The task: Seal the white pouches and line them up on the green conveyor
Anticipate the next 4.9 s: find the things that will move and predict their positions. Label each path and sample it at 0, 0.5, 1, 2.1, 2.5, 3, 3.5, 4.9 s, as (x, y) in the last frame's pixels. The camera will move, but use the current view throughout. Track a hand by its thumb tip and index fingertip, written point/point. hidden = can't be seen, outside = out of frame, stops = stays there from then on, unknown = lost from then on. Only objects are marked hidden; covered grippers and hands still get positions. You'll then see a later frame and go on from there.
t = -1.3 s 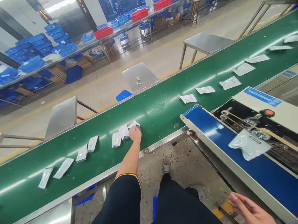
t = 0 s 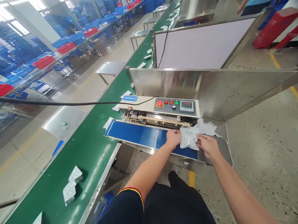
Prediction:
white pouch: (189, 138) (107, 125) stops
white pouch: (76, 175) (76, 175) (80, 171) (198, 147) (190, 137) (111, 112) stops
white pouch: (69, 192) (69, 192) (69, 192) (69, 192) (69, 192) (69, 192) (96, 153) (184, 138)
left hand: (180, 131)/(182, 133) (129, 147)/(131, 148) (86, 171)/(88, 169) (191, 140)/(191, 147) (184, 131)/(183, 137) (127, 145)/(127, 143) (98, 154)/(100, 155) (179, 130)/(180, 134)
right hand: (193, 134)/(195, 135) (191, 155)/(195, 156) unknown

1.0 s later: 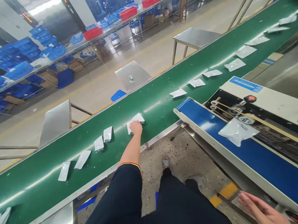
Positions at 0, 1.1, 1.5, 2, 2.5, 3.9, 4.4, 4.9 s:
white pouch: (138, 119) outside outside (195, 83) stops
white pouch: (130, 128) (130, 128) (130, 128) (130, 128) (153, 114) outside (179, 92) (179, 92)
white pouch: (108, 134) (108, 134) (108, 134) (108, 134) (108, 134) (108, 134) (108, 134) (153, 114)
left hand: (139, 122)/(139, 121) outside outside (195, 128)/(192, 126) (154, 116)/(154, 118) outside (160, 119)/(155, 116) (150, 114)/(151, 115)

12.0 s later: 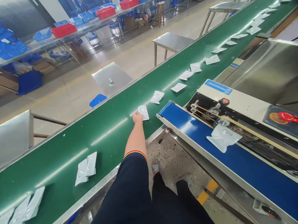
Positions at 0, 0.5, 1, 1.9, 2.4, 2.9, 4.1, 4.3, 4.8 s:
white pouch: (143, 113) (151, 119) outside outside (166, 98) stops
white pouch: (91, 164) (91, 164) (91, 164) (91, 164) (91, 164) (114, 144) outside outside (167, 99)
left hand: (138, 113)/(136, 113) (147, 124)/(150, 124) (249, 181)/(249, 182) (273, 160)/(269, 164) (145, 141)/(143, 138) (120, 146)/(123, 143) (292, 172)/(284, 174) (281, 164)/(276, 166) (189, 133)/(187, 132)

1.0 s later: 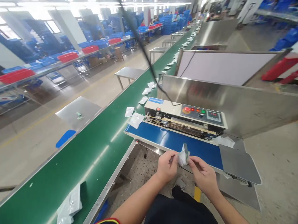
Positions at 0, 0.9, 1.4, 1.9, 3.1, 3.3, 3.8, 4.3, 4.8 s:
white pouch: (183, 156) (209, 144) (129, 118) stops
white pouch: (74, 199) (74, 199) (74, 199) (88, 176) (220, 150) (216, 147) (131, 118) stops
white pouch: (64, 212) (64, 212) (64, 212) (64, 212) (64, 212) (64, 212) (64, 212) (107, 155) (162, 154)
left hand: (176, 156)/(180, 157) (200, 138)/(200, 141) (120, 161)/(118, 159) (98, 177)/(101, 173) (211, 141)/(210, 144) (206, 139)/(205, 141) (151, 140)/(151, 139) (110, 156)/(111, 158) unknown
right hand: (188, 160)/(185, 160) (215, 143)/(214, 146) unknown

